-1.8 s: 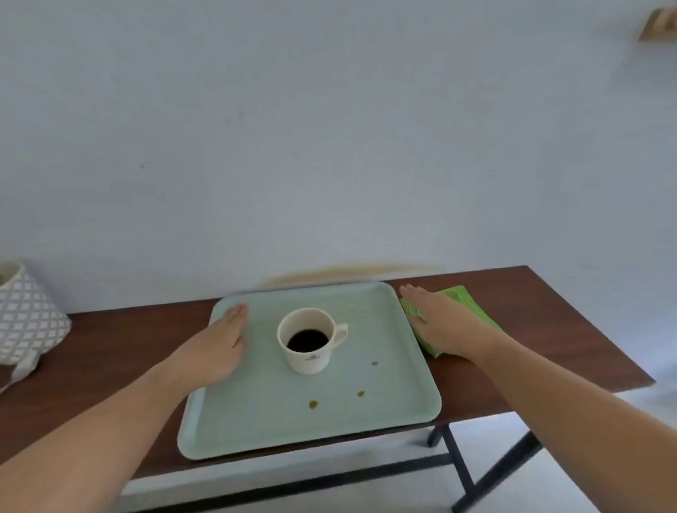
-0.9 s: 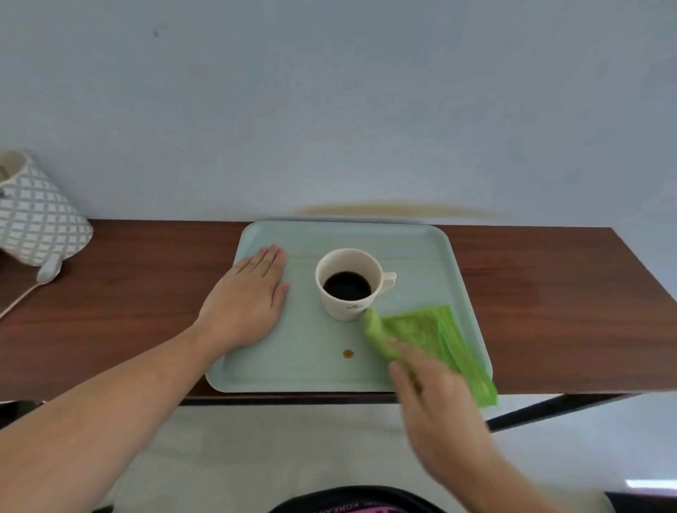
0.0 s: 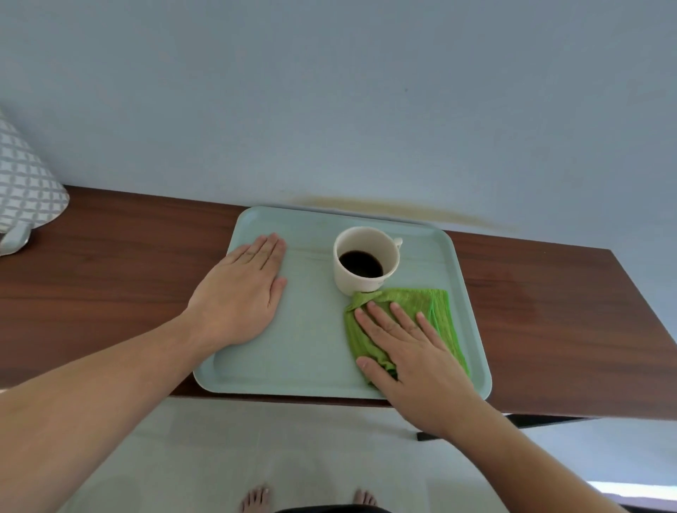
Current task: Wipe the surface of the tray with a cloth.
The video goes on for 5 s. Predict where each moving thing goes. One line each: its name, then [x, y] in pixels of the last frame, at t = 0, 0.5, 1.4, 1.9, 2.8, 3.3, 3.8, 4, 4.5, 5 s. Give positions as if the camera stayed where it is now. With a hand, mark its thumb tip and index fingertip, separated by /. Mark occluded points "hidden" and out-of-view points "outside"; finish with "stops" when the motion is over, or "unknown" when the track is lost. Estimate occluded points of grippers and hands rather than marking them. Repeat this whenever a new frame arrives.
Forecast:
green cloth: [407, 331] [439, 303] [442, 270] [360, 338] [435, 326] [431, 313] [432, 314] [433, 298] [434, 286] [429, 314]
right hand: [361, 356]/[357, 306] [398, 307]/[405, 266] [408, 280]/[407, 244] [322, 373]/[316, 316] [395, 343]/[400, 294] [391, 323]/[394, 284] [386, 318]/[407, 275] [386, 298]/[411, 258] [393, 283]/[414, 247] [381, 340]/[411, 284]

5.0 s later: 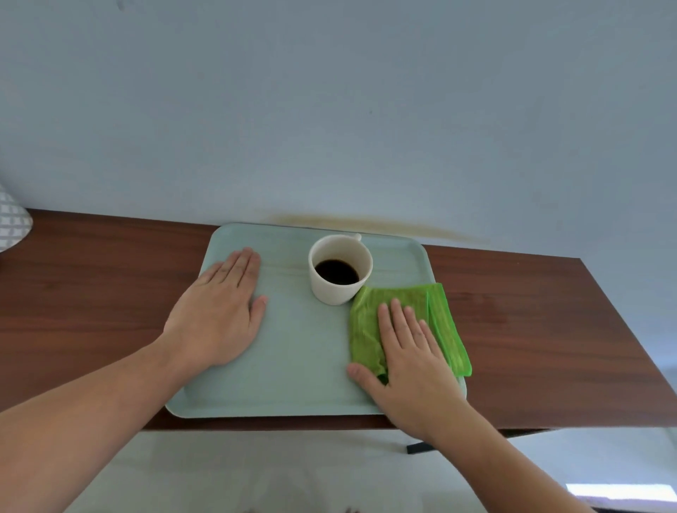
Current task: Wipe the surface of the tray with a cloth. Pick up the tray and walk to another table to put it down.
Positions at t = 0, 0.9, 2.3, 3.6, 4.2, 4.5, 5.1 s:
green cloth: [406, 329] [442, 300] [490, 309] [490, 309] hidden hidden hidden
pale green tray: [317, 320] [317, 320] [314, 324] outside outside outside outside
white cup of coffee: [340, 269] [340, 269] [340, 269] outside outside outside outside
left hand: [261, 294]/[252, 252] [263, 294]/[253, 250] [194, 304]/[182, 322] [662, 445]/[608, 401] outside outside outside
right hand: [355, 360]/[386, 301] [426, 315]/[445, 281] [422, 335]/[451, 359] outside unknown

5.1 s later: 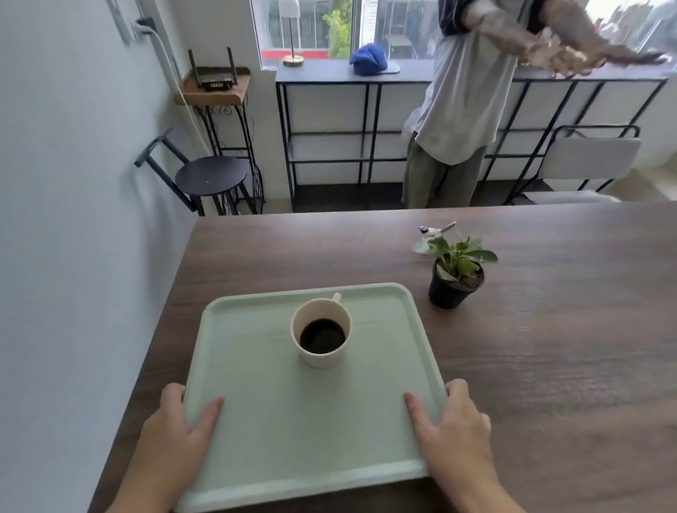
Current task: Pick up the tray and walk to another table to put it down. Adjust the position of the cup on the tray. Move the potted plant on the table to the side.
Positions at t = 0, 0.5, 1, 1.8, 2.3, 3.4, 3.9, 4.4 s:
pale green tray: [312, 388] [318, 399] [329, 394] stops
white cup of coffee: [322, 331] [319, 322] [319, 322] [307, 339] [311, 346] stops
small plant in black pot: [456, 274] [456, 274] [456, 274] [456, 274] [456, 274] [459, 269] [386, 241] [314, 214]
small bird figurine: [432, 234] [432, 234] [432, 234] [432, 234] [432, 234] [432, 234] [437, 232] [240, 232]
left hand: [220, 401]/[195, 408] [226, 381]/[198, 395] [322, 363]/[271, 302] [311, 370]/[301, 298] [244, 360]/[229, 330] [394, 237]/[390, 210] [432, 238]/[436, 232] [246, 238]/[248, 229]
right hand: [409, 392]/[439, 401] [398, 384]/[426, 389] [347, 271]/[333, 277] [358, 304]/[324, 313] [386, 350]/[401, 319] [427, 274]/[473, 254] unknown

